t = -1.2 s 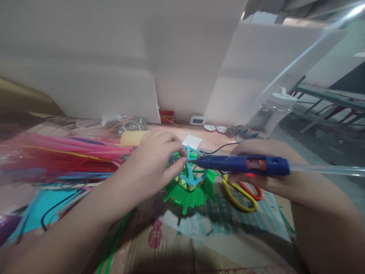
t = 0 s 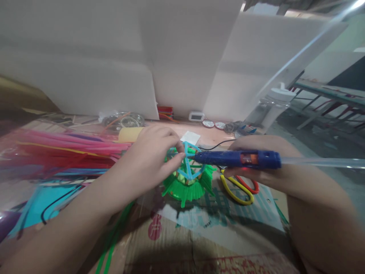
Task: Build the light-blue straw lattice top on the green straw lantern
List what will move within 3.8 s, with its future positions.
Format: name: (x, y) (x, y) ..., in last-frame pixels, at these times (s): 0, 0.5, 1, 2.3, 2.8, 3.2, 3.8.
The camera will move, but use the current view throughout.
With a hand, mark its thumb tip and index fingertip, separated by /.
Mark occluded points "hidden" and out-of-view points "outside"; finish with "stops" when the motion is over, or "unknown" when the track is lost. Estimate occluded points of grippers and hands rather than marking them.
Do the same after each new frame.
blue hot glue gun: (238, 159) (242, 158) (245, 156) (251, 108) (203, 131) (204, 131) (208, 132)
left hand: (185, 153)/(182, 157) (184, 153)/(182, 157) (184, 154)/(181, 156) (176, 137)/(177, 130) (178, 144)/(179, 144) (183, 150)/(183, 151) (184, 154)/(184, 154)
right hand: (223, 176)/(236, 167) (225, 174)/(235, 166) (229, 173)/(236, 165) (240, 118)/(234, 123) (200, 136)/(204, 138) (209, 139)/(208, 134) (212, 168)/(215, 173)

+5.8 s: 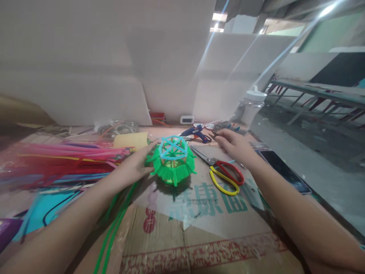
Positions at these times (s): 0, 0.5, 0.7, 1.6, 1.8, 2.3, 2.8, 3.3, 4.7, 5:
right hand: (216, 138)/(214, 141) (187, 128)/(186, 126) (204, 134)/(200, 134) (187, 148)/(181, 144) (193, 146)/(190, 148) (187, 143)/(176, 144) (184, 149)/(178, 152) (182, 153)/(176, 156) (192, 158)/(182, 167) (195, 148)/(197, 150)

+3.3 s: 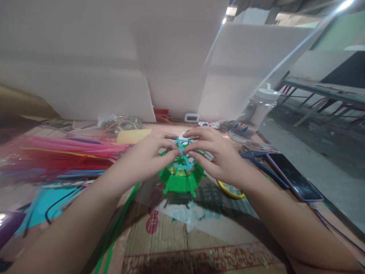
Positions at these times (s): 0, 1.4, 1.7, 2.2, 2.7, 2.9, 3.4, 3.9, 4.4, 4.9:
green straw lantern with light-blue lattice top: (181, 167) (181, 168) (181, 167) (180, 167) (183, 168) (182, 168) (183, 168) (189, 173) stops
left hand: (182, 149)/(183, 158) (181, 151)/(182, 158) (172, 142)/(171, 143) (173, 142)/(178, 137) (165, 155)/(170, 144) (164, 154)/(170, 146) (164, 153)/(168, 146) (194, 151)/(195, 153) (195, 153)/(192, 157) (193, 153)/(197, 155)
right hand: (190, 153)/(183, 156) (201, 159)/(190, 169) (204, 149)/(206, 151) (197, 164)/(198, 166) (198, 152)/(197, 155) (197, 152)/(197, 155) (197, 152)/(197, 154) (199, 164)/(196, 165) (195, 163)/(194, 165) (195, 163)/(194, 166)

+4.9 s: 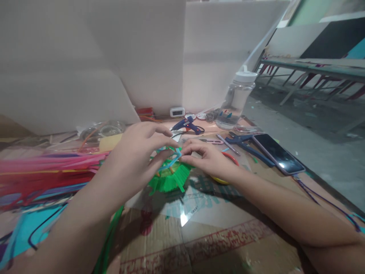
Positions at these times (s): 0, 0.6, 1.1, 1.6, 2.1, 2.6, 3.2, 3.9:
left hand: (171, 149)/(177, 150) (175, 152)/(182, 156) (141, 134)/(137, 139) (148, 153)/(152, 147) (153, 154)/(155, 143) (154, 159)/(155, 139) (187, 138)/(189, 140) (97, 105)/(115, 111)
right hand: (179, 158)/(178, 161) (178, 158)/(179, 161) (182, 153)/(182, 156) (185, 148)/(185, 149) (179, 125)/(168, 127) (209, 110)/(203, 103) (181, 130)/(178, 125) (183, 136)/(170, 133)

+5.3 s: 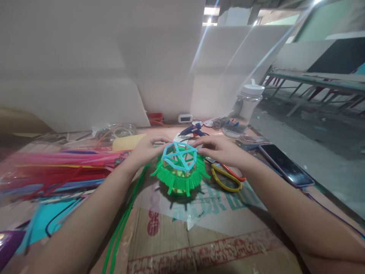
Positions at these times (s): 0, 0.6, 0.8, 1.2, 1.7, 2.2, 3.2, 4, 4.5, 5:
green straw lantern with light-blue lattice top: (180, 168) (177, 172) (187, 169) stops
left hand: (175, 145)/(173, 147) (144, 118)/(140, 125) (122, 124)/(121, 135) (157, 147)/(165, 139) (154, 155)/(161, 136) (119, 157)/(128, 150) (169, 165)/(177, 151) (172, 160)/(173, 158) (157, 157)/(155, 143) unknown
right hand: (196, 150)/(190, 150) (189, 162)/(187, 162) (197, 158)/(195, 158) (208, 139)/(207, 140) (206, 145)/(201, 145) (201, 153)/(198, 150) (214, 135)/(207, 136) (202, 147)/(196, 147) (204, 146)/(198, 146) (205, 154)/(200, 154)

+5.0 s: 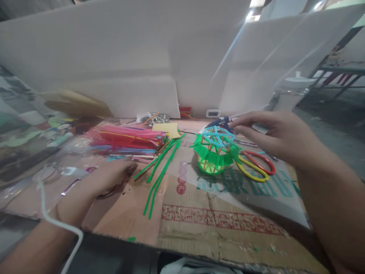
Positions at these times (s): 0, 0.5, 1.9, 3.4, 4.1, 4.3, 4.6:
green straw lantern with light-blue lattice top: (216, 150) (216, 150) (214, 149) (215, 151) (208, 142) stops
scissors with red and yellow handles: (251, 163) (251, 163) (251, 163) (251, 163) (257, 147) (271, 132) (247, 143)
right hand: (236, 128)/(231, 130) (239, 128)/(231, 129) (224, 133)/(218, 133) (249, 143)/(245, 138) (252, 149)/(250, 135) (251, 137)/(260, 121) (234, 153)/(241, 136)

